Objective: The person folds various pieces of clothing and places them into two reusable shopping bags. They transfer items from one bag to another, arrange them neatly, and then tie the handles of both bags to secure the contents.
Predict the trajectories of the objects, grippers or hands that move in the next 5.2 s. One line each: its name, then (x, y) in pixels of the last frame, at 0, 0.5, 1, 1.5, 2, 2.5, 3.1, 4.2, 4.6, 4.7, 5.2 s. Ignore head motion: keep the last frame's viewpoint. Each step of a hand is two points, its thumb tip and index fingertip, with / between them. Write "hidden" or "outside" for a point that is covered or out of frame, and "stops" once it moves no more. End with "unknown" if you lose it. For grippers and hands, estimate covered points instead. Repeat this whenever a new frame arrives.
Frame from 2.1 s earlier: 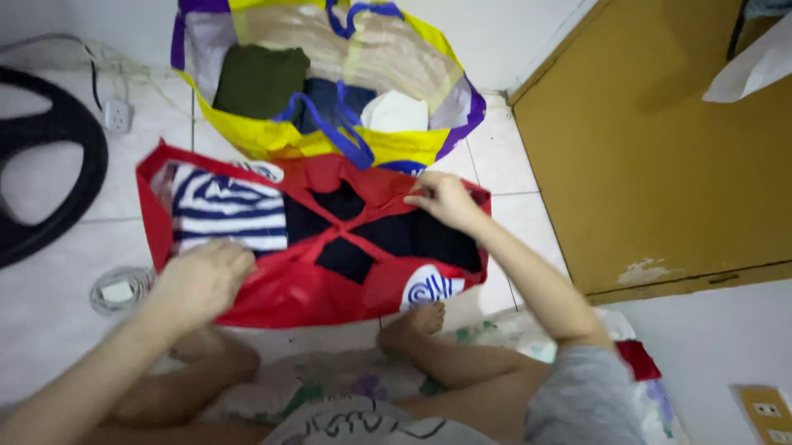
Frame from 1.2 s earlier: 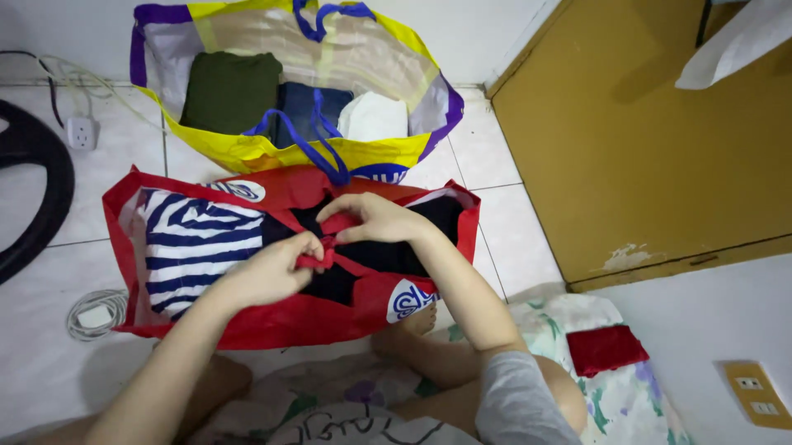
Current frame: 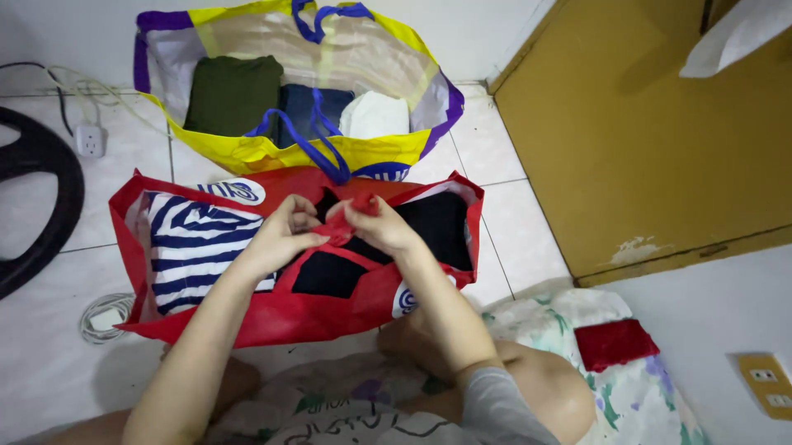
red shopping bag: (297, 260) (294, 256) (301, 254) (297, 261) (293, 260) (301, 261) (307, 254) (304, 241) (401, 248) (438, 236) (505, 174)
left hand: (322, 237)/(312, 212) (304, 223)/(316, 192) (292, 220)/(300, 210) (251, 265)/(241, 224) (268, 299)/(248, 223) (301, 276)/(303, 215) (210, 335)/(194, 276) (195, 240)/(172, 225) (332, 291)/(316, 280) (389, 287)/(337, 271) (494, 210)/(441, 195)
right hand: (350, 202)/(333, 207) (338, 226)/(322, 218) (357, 245)/(348, 236) (421, 245)/(413, 217) (420, 258)/(391, 215) (320, 289)/(308, 223) (496, 252)/(463, 236) (457, 214)/(469, 220) (545, 187)/(563, 189) (571, 169)/(597, 167) (524, 198)/(573, 178)

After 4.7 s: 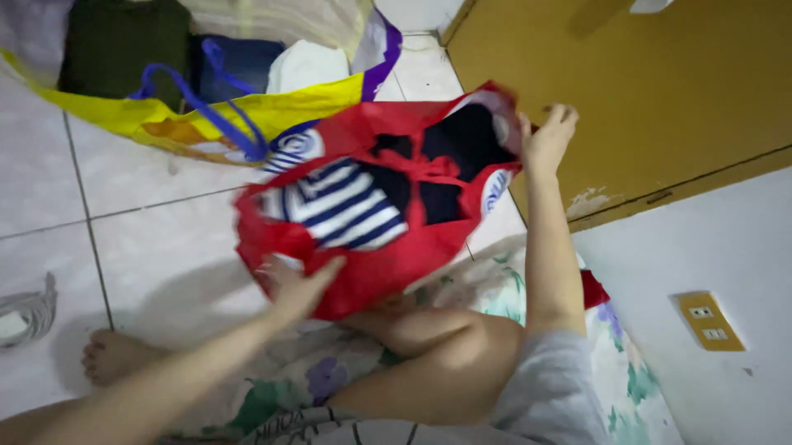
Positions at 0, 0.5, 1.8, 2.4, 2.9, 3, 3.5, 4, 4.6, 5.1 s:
red shopping bag: (381, 204) (448, 133) (476, 112) stops
yellow and purple shopping bag: (204, 74) (204, 74) (217, 216) (211, 257) (219, 249) (221, 248) (220, 247) (217, 242) (208, 242) (232, 235)
folded olive green garment: (126, 49) (126, 49) (126, 49) (164, 291) (134, 297) (136, 293) (150, 279) (256, 232) (241, 229) (241, 219)
left hand: (335, 263)/(280, 251) (439, 172)/(385, 161) (127, 345)/(120, 385) (62, 301)/(72, 268) (40, 302)/(41, 259) (38, 298)/(41, 255) (24, 284)/(18, 233) (4, 268)/(6, 219) outside (35, 313)/(40, 238)
right hand: (512, 122)/(538, 118) (470, 157)/(518, 132) (359, 280)/(361, 274) (183, 287)/(213, 261) (147, 306)/(182, 248) (150, 306)/(183, 245) (170, 265)/(181, 234) (274, 230)/(280, 209) (265, 230)/(282, 204) (253, 210)/(252, 197)

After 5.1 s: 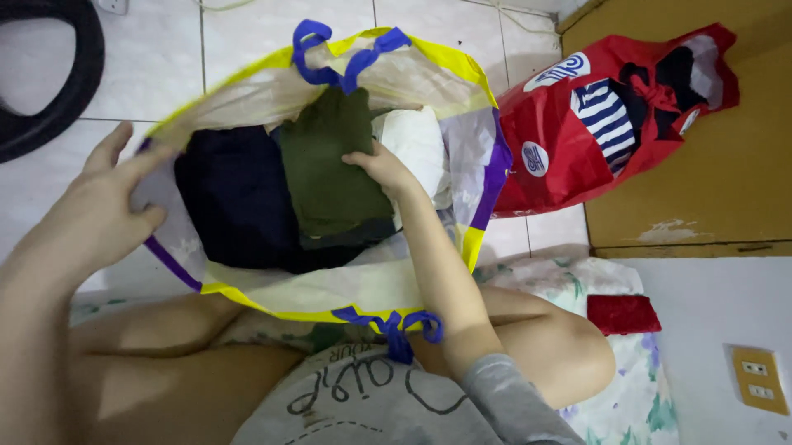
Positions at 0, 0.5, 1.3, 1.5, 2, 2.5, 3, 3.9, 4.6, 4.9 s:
yellow and purple shopping bag: (328, 183) (308, 185) (329, 176) (308, 171) (333, 161) (355, 171) stops
folded olive green garment: (334, 167) (235, 205) (249, 180) (249, 180) (249, 180) (249, 180) (249, 180) (249, 180) (251, 161) (255, 163)
folded dark gray garment: (353, 235) (353, 235) (353, 235) (353, 235) (353, 235) (342, 182) (350, 181) (430, 157) (425, 133) (425, 133)
left hand: (155, 214)/(170, 143) (134, 212)/(122, 134) (203, 183)/(210, 122) (351, 227)/(387, 195) (380, 223)/(412, 183) (350, 170)/(332, 109) (324, 160)/(334, 135) (345, 236)/(348, 169) (275, 214)/(261, 170) (276, 229)/(270, 172)
right hand: (345, 160)/(344, 146) (246, 208)/(253, 170) (375, 149)/(395, 118) (482, 198)/(536, 139) (507, 197)/(509, 153) (490, 188)/(504, 148) (358, 186)/(364, 162) (411, 171)/(401, 127) (345, 204)/(309, 136) (339, 210)/(299, 147)

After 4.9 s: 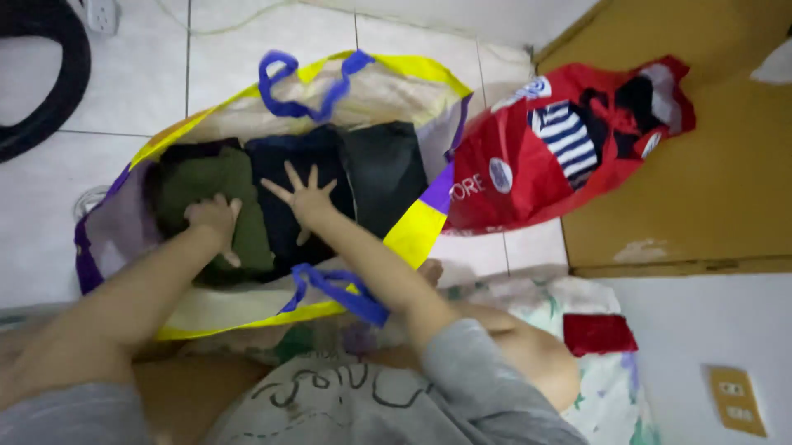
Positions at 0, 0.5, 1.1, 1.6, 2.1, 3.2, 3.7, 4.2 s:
yellow and purple shopping bag: (278, 198) (278, 198) (289, 204) (281, 225) (265, 235) (288, 207) (274, 213) (275, 199)
folded olive green garment: (208, 208) (189, 255) stops
left hand: (235, 273)/(231, 211) (224, 138)/(226, 84) (273, 62)/(244, 58) outside/(301, 18) (375, 209)/(373, 132) (301, 25)/(286, 7) (267, 182)/(248, 166) (267, 113)/(259, 93)
right hand: (304, 252)/(261, 186) (386, 353)/(348, 307) (397, 224)/(384, 215) (462, 154)/(436, 146) (352, 159)/(355, 107) (341, 172)/(312, 162) (337, 124)/(335, 92) (263, 238)/(263, 182)

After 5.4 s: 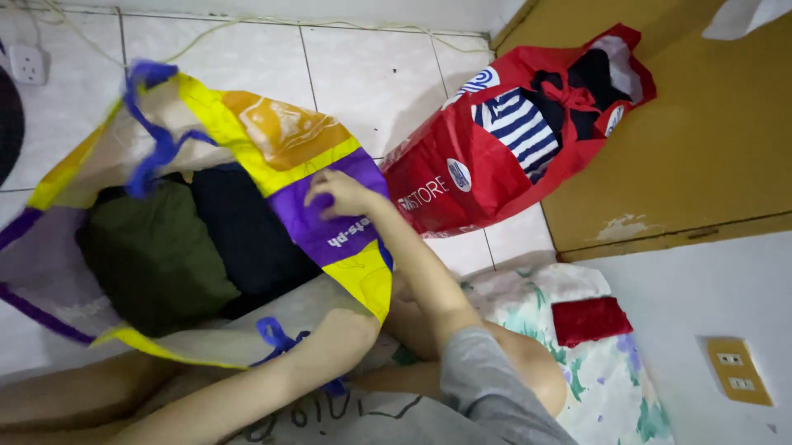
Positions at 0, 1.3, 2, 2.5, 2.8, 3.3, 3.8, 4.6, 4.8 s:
yellow and purple shopping bag: (210, 222) (209, 255) (254, 225) (269, 232) (250, 229) (239, 222) (246, 218) stops
right hand: (324, 224)/(304, 203) (303, 223)/(288, 216) (106, 137)/(112, 139) (393, 204)/(372, 182) (364, 263)/(349, 251) (305, 202)/(309, 193) (243, 163)/(232, 82) (329, 239)/(338, 213) (256, 232)/(270, 211)

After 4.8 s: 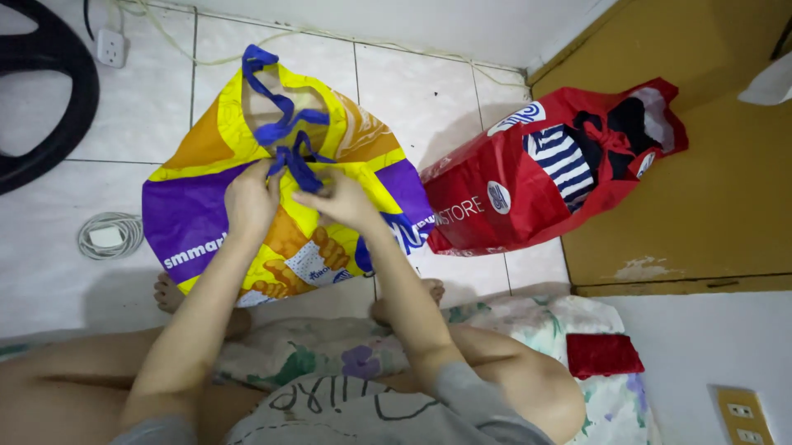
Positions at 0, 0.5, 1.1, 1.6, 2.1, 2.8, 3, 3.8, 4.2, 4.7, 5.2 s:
yellow and purple shopping bag: (287, 192) (286, 188) (283, 182) (280, 181) (292, 181) (288, 180) (286, 179) (290, 176) stops
left hand: (282, 172)/(274, 165) (288, 176)/(280, 168) (322, 155)/(324, 145) (325, 164)/(329, 143) (244, 64)/(254, 10) (277, 106)/(269, 69) (273, 101)/(264, 63) (267, 115)/(264, 91) (267, 107)/(263, 85) (261, 120)/(264, 97) (287, 117)/(275, 92)
right hand: (299, 207)/(312, 191) (291, 157)/(289, 153) (364, 155)/(370, 136) (306, 191)/(307, 183) (287, 137)/(286, 122) (257, 108)/(256, 96) (260, 115)/(261, 103) (241, 93)/(237, 75) (276, 133)/(272, 118) (244, 51)/(238, 37) (273, 106)/(269, 98)

